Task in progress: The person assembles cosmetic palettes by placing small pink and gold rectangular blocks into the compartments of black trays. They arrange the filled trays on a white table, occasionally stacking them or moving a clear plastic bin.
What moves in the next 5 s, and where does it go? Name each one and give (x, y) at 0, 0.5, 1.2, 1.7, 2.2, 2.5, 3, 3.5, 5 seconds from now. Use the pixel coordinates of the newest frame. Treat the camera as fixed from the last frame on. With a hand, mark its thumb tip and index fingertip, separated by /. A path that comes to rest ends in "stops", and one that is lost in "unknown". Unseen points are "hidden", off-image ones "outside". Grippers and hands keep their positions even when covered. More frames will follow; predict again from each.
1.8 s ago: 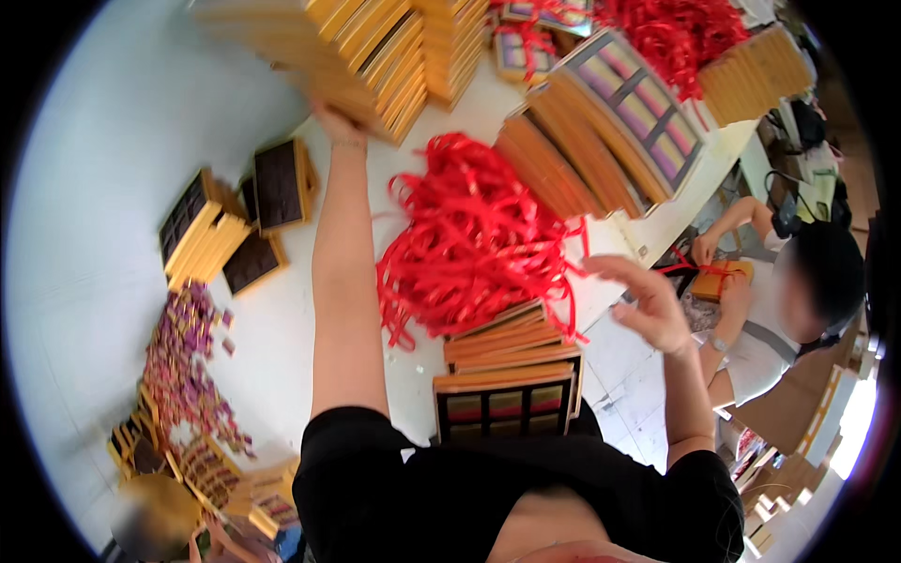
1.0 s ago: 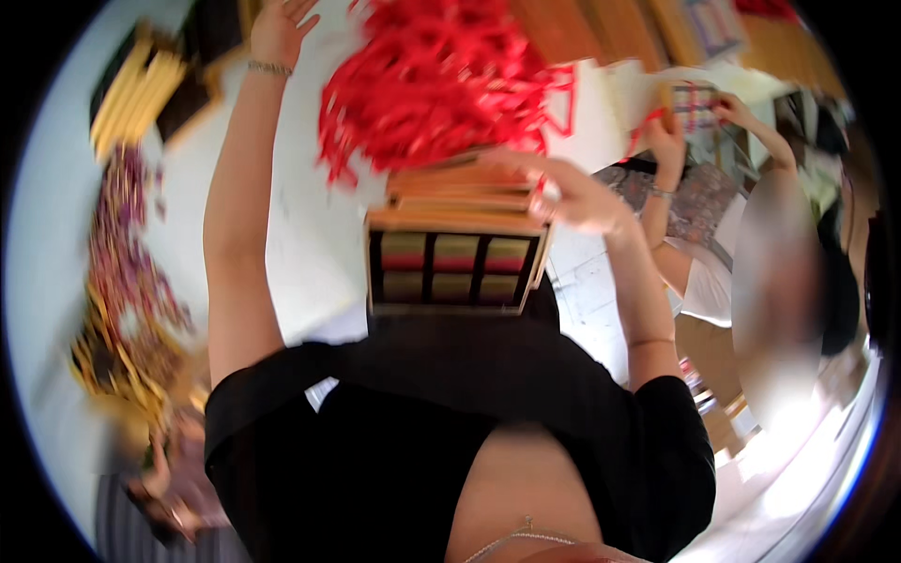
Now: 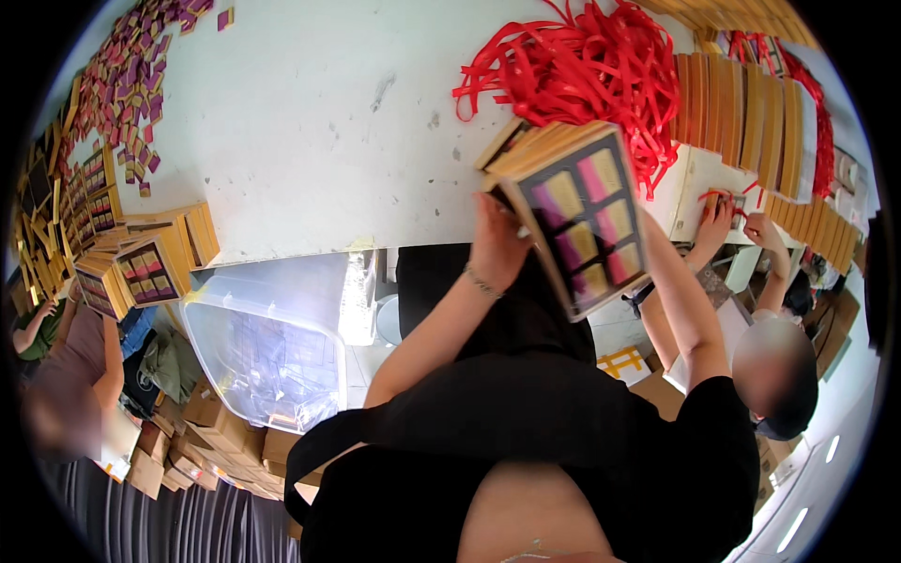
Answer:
stack of filled gold boxes: (570, 211) hidden hidden (469, 55) outside outside outside outside outside
pile of red ribbons: (588, 73) (597, 98) (598, 83) stops
right hand: (580, 162)/(568, 161) (586, 124)/(578, 148) (566, 174)/(558, 149) (563, 46)/(501, 40) outside outside outside (185, 81)/(181, 79) unknown

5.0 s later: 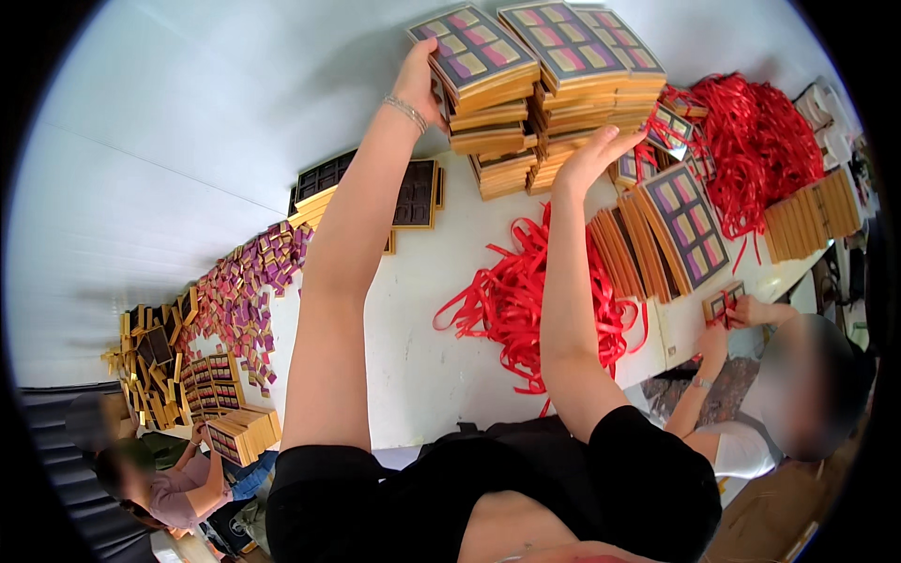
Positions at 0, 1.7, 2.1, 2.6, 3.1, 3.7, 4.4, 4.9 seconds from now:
stack of filled gold boxes: (479, 73) (494, 121) (494, 121) (494, 121) (494, 121) (494, 121) hidden hidden
stack of filled gold boxes: (244, 458) (244, 458) (227, 416) (326, 399) (466, 255) (494, 236) (465, 184) (481, 162)
black tray with gold rim: (324, 176) (324, 176) (324, 176) (324, 176) (324, 176) (324, 176) (324, 176) (360, 169)
black tray with gold rim: (415, 194) (415, 194) (415, 194) (415, 194) (415, 194) (426, 207) (400, 220) hidden
left hand: (438, 37)/(457, 50) (331, 405)/(341, 400) (235, 433)/(239, 413) (335, 406)/(350, 391) (443, 252)/(464, 249) (458, 194)/(461, 185) (455, 234)/(452, 201) (420, 207)/(415, 186)
right hand: (607, 124)/(640, 129) (381, 278)/(381, 270) (230, 385)/(242, 383) (349, 370)/(351, 364) (505, 253)/(483, 248) (501, 286)/(519, 273) (489, 237)/(492, 226) (475, 222)/(493, 212)

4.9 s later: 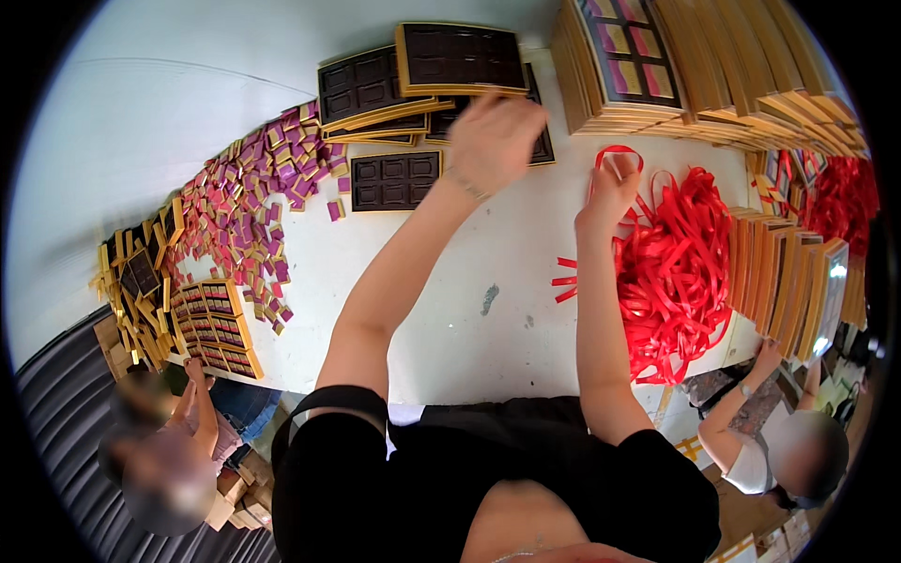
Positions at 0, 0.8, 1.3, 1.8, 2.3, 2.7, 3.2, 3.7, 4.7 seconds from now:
black tray with gold rim: (460, 59) (398, 196) (446, 369) stops
black tray with gold rim: hidden (520, 65) (521, 230) (551, 307) stops
black tray with gold rim: (396, 182) (393, 183) (392, 184) (414, 270) (407, 313) stops
black tray with gold rim: hidden hidden (481, 101) (474, 101) (503, 245) stops
black tray with gold rim: hidden hidden hidden hidden (400, 206) (398, 198) (400, 248) (325, 334) (356, 379)
black tray with gold rim: hidden hidden (370, 107) (370, 107) (370, 107) (368, 113) (484, 172) (377, 274) (320, 341)
left hand: (526, 125)/(524, 91) (431, 203)/(444, 176) (428, 214)/(417, 175) (428, 255)/(400, 207) (417, 232)/(428, 169) (424, 227)/(427, 187) (432, 266)/(428, 220) (351, 339)/(328, 308) (370, 363)/(343, 340)
right hand: (592, 155)/(612, 143) (543, 69)/(546, 69) (541, 257)/(555, 249) (481, 147)/(503, 89) (531, 244)/(498, 211) (393, 137)/(375, 65) (525, 204)/(503, 139) (401, 275)/(362, 230) (401, 289)/(386, 251)

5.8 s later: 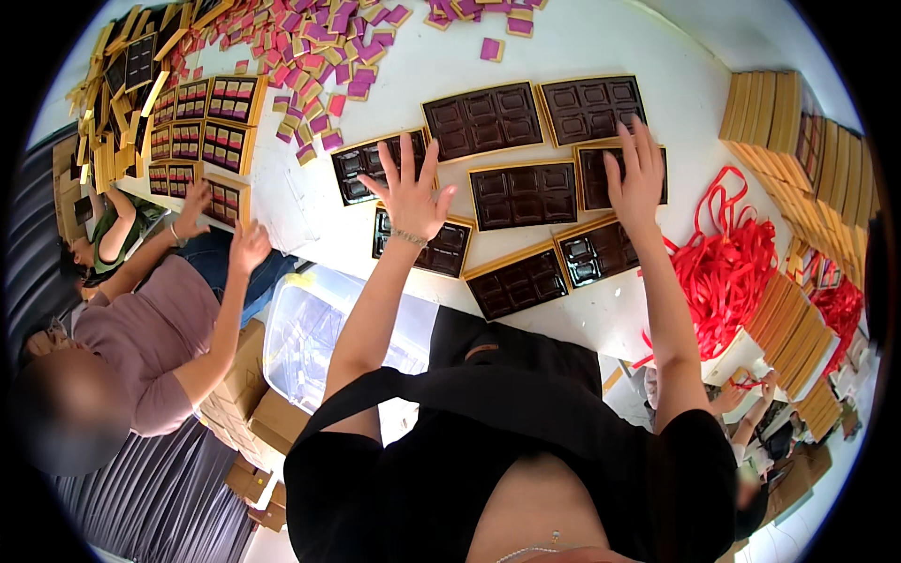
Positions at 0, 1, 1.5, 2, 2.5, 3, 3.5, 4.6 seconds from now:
small purple and gold block: hidden (464, 106) (459, 124) (455, 141) stops
small purple and gold block: hidden (531, 85) (526, 107) (520, 129) stops
small purple and gold block: hidden hidden hidden hidden (448, 46) (487, 125) (480, 128) (490, 134)
small purple and gold block: hidden hidden hidden hidden (532, 45) (595, 88) (575, 125) (577, 127)
small purple and gold block: hidden hidden hidden hidden hidden (471, 73) (471, 73) (628, 121)
left hand: (457, 175)/(434, 138) (453, 100)/(463, 92) (471, 166)/(465, 131) (468, 65)/(453, 35) (451, 52)/(447, 41) (478, 114)/(490, 101) (468, 130)/(467, 118) (435, 40)/(415, 36)
right hand: (609, 152)/(623, 127) (537, 77)/(518, 69) (518, 144)/(507, 124) (530, 42)/(526, 23) (533, 53)/(538, 38) (593, 77)/(597, 69) (577, 135)/(582, 114) (623, 115)/(634, 113)

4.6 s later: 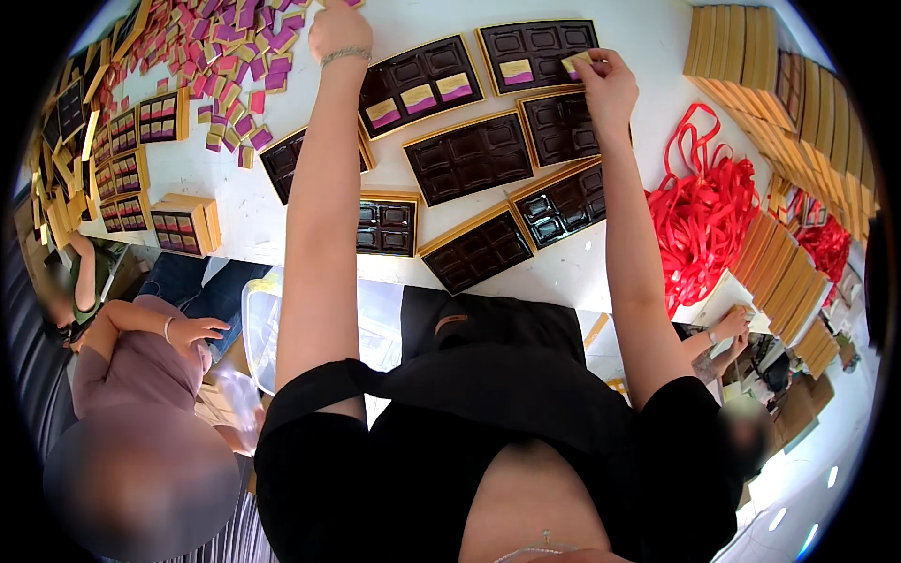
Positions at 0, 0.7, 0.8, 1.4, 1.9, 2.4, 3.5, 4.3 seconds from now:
small purple and gold block: (577, 65) (550, 78) stops
small purple and gold block: hidden (537, 88) (565, 85) (575, 80) (583, 76) stops
small purple and gold block: hidden hidden hidden hidden hidden outside (557, 153) (558, 155)
small purple and gold block: hidden hidden hidden hidden hidden outside (588, 149) (588, 149)
left hand: (354, 11)/(333, 11) (535, 75)/(539, 46) (573, 66)/(584, 40) outside outside (461, 2)/outside (549, 172)/(553, 141) outside
right hand: (571, 59)/(584, 55) (558, 85)/(564, 54) (572, 76)/(571, 48) (556, 101)/(575, 60) outside (526, 2)/outside (591, 158)/(593, 135) (550, 6)/outside

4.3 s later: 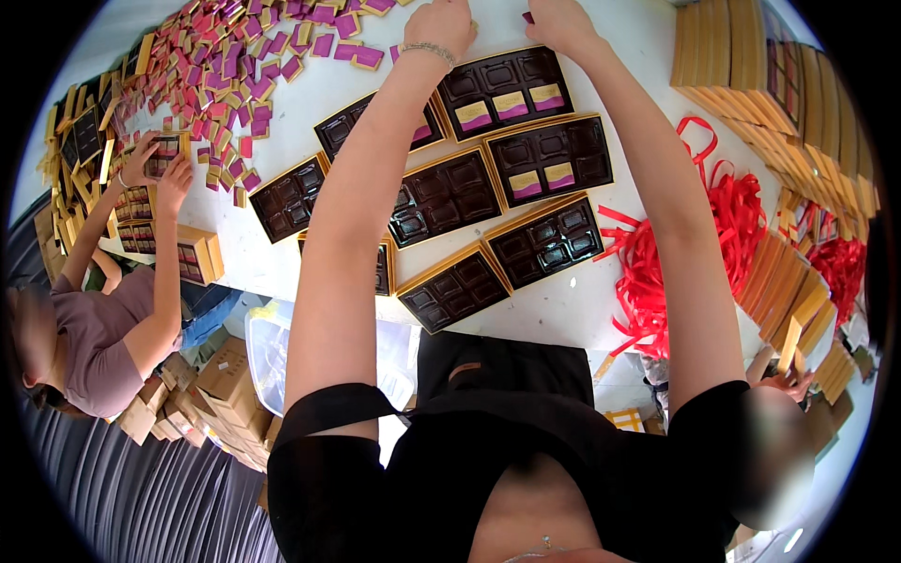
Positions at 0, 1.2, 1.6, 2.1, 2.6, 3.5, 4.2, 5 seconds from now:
small purple and gold block: (531, 17) (589, 167) (590, 169) (592, 172) (592, 172) (592, 172) (592, 172) hidden
small purple and gold block: hidden hidden hidden (407, 205) (408, 214) (411, 228) stops
small purple and gold block: hidden hidden hidden hidden hidden (395, 44) (331, 193) (336, 198)
small purple and gold block: hidden hidden hidden hidden hidden (378, 58) (271, 167) (321, 204)
left hand: (462, 22)/outside (507, 238)/(484, 184) (395, 55)/(409, 33) (405, 206)/(403, 184) (445, 264)/(425, 208) (361, 63)/(362, 53) (285, 160)/(276, 149) (317, 203)/(313, 216)
right hand: (523, 27)/(538, 17) (578, 195)/(589, 159) outside (449, 214)/(438, 202) (468, 252)/(443, 222) (387, 37)/(384, 31) (336, 190)/(325, 181) (316, 111)/(304, 102)

